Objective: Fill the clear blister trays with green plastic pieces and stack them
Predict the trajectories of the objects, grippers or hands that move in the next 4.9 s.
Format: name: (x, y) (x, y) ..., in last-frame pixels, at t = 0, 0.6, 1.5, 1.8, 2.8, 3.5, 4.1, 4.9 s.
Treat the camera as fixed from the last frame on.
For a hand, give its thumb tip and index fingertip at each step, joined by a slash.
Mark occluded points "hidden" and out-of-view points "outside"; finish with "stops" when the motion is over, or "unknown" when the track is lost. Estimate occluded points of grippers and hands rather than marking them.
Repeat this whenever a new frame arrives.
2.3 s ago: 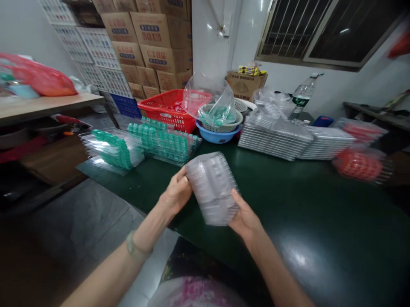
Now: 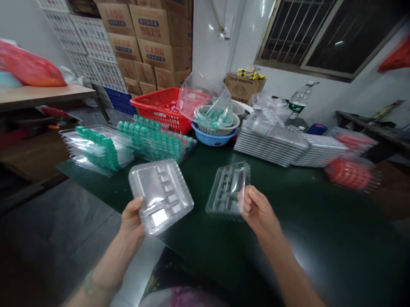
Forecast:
stack of clear blister trays: (161, 195) (150, 196) (182, 197) (185, 202) hidden (205, 204) (208, 207) (184, 199)
clear blister tray: (229, 189) (215, 192) (211, 158) stops
clear blister tray: hidden hidden hidden hidden (251, 180) (245, 165) stops
left hand: (144, 200)/(149, 193) (130, 203)/(130, 196) (180, 196)/(185, 198) (185, 203)/(193, 208) unknown
right hand: (248, 192)/(252, 201) (226, 211)/(222, 204) (177, 210)/(182, 216) (188, 209)/(190, 216) (253, 187)/(256, 189) (203, 226)/(212, 226) (216, 227)/(219, 237) (238, 191)/(237, 189)

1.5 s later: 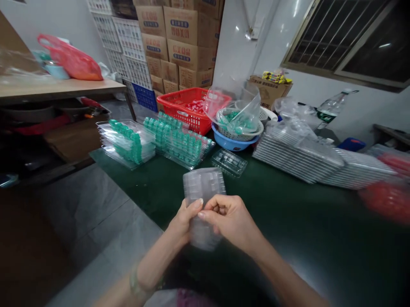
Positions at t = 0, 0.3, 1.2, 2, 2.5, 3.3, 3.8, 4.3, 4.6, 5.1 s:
stack of clear blister trays: (205, 203) (209, 209) hidden (227, 214) (231, 217) (203, 203) (227, 222) (228, 225) (182, 197) (147, 191)
clear blister tray: hidden hidden (274, 193) (269, 175) stops
clear blister tray: hidden hidden hidden hidden hidden hidden hidden hidden (245, 228) (211, 180)
left hand: (202, 201)/(206, 202) (208, 210)/(215, 216) unknown
right hand: (200, 216)/(204, 223) (211, 217)/(212, 225) (275, 201)/(279, 204) (226, 239)/(234, 240) (239, 243)/(242, 255) (257, 202)/(257, 200) (224, 252)/(228, 258) (234, 260)/(241, 276) (252, 251)/(252, 264) (207, 190)/(209, 190)

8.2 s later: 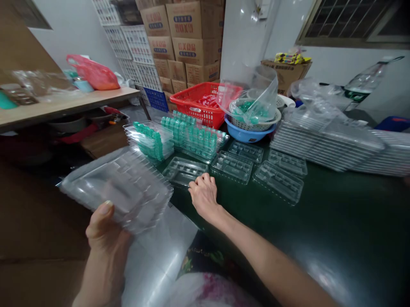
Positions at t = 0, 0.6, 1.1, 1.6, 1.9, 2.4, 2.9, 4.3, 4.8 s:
stack of clear blister trays: (119, 189) (189, 191) (199, 197) (155, 187) (154, 188) (190, 196) (229, 204) (207, 184) (205, 185)
clear blister tray: (186, 173) (184, 163) stops
clear blister tray: hidden hidden hidden (226, 201) (221, 196) (224, 185) (244, 193) stops
clear blister tray: hidden hidden hidden hidden hidden hidden hidden (296, 242) (280, 215)
left hand: (114, 199)/(116, 185) (189, 205)/(188, 194) (206, 220)/(201, 201) (148, 192)/(150, 185) (147, 194)/(148, 186) (184, 203)/(186, 197) (230, 220)/(230, 210) (203, 195)/(207, 190) (204, 201)/(204, 186)
right hand: (191, 188)/(192, 190) (188, 230)/(197, 231) (210, 233)/(211, 248) (227, 220)/(225, 224) (210, 221)/(205, 220) (226, 202)/(224, 194) (231, 231)/(234, 242) (312, 303)/(300, 289) (271, 232)/(264, 226)

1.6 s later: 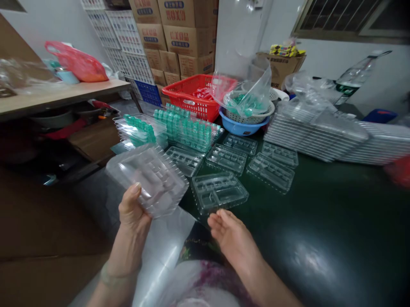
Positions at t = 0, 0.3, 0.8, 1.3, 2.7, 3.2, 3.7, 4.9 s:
stack of clear blister trays: (148, 179) (147, 180) (183, 187) (222, 193) (200, 174) (198, 176) (220, 180) (280, 198)
clear blister tray: (271, 172) (271, 172) (271, 172) (271, 172) (271, 172) (271, 172) (274, 169) (279, 165)
clear blister tray: (220, 192) (215, 187) (218, 177) (239, 179) stops
clear blister tray: hidden hidden hidden hidden (285, 227) (270, 202) (318, 187) (318, 187)
left hand: (140, 184)/(142, 177) (139, 186)/(141, 179) (177, 193)/(180, 188) (222, 207)/(223, 199) (197, 185)/(200, 181) (198, 191)/(197, 177) (219, 189)/(216, 173) (297, 226)/(290, 190)
right hand: (221, 209)/(219, 214) (204, 211)/(199, 210) (220, 193)/(218, 185) (224, 217)/(226, 227) (297, 279)/(288, 268) (262, 219)/(256, 215) (291, 179)/(292, 172) (291, 234)/(301, 247)

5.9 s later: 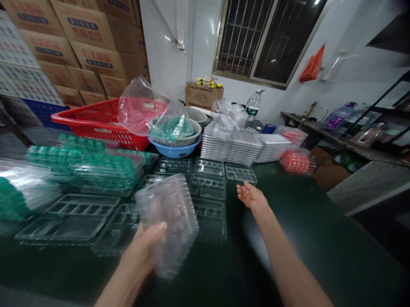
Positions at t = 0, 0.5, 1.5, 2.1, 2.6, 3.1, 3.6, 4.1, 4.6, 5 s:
stack of clear blister trays: (168, 222) (204, 239) (188, 236) (216, 260) (208, 252) (197, 240) (237, 268) (236, 270) (203, 232) (199, 224)
clear blister tray: hidden hidden hidden hidden (246, 259) (262, 234) (269, 237) stops
clear blister tray: hidden hidden hidden hidden hidden hidden hidden hidden (297, 185) (273, 173)
left hand: (168, 224)/(170, 212) (213, 254)/(213, 230) (187, 239)/(194, 213) (215, 268)/(218, 249) (221, 271)/(216, 221) (199, 243)/(203, 210) (238, 281)/(236, 246) (258, 304)/(245, 241) (200, 223)/(205, 198) (197, 228)/(195, 202)
right hand: (241, 184)/(241, 189) (207, 269)/(213, 279) (252, 208)/(255, 213) (216, 288)/(222, 300) (258, 303)/outside (265, 253)/(265, 256) outside outside (302, 191)/(299, 195) (274, 174)/(271, 175)

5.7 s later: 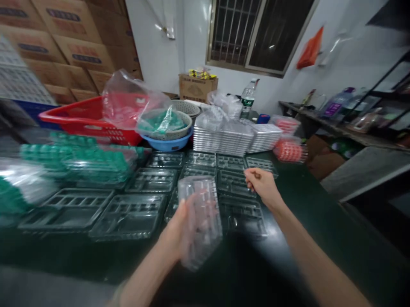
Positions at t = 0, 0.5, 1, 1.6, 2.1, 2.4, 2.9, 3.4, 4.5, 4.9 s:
stack of clear blister trays: (200, 220) (207, 229) (203, 229) (193, 211) (196, 220) (214, 228) (215, 237) (222, 230) (266, 241) (280, 285)
clear blister tray: hidden hidden hidden (292, 194) (273, 185) stops
clear blister tray: hidden hidden hidden hidden hidden hidden hidden (250, 239) (306, 232) (306, 232)
left hand: (184, 198)/(205, 193) (201, 214)/(211, 208) (214, 224)/(216, 211) (195, 203)/(203, 184) (192, 210)/(205, 192) (208, 212)/(220, 201) (211, 221)/(229, 215) (229, 225)/(225, 198) (276, 263)/(262, 222) (269, 243)/(264, 241)
right hand: (243, 177)/(241, 177) (204, 243)/(212, 245) (211, 241)/(217, 252) (305, 214)/(305, 220) (273, 190)/(278, 196) (249, 218)/(250, 221) (214, 248)/(217, 255) (265, 269)/(272, 290) (255, 296)/(256, 293) outside

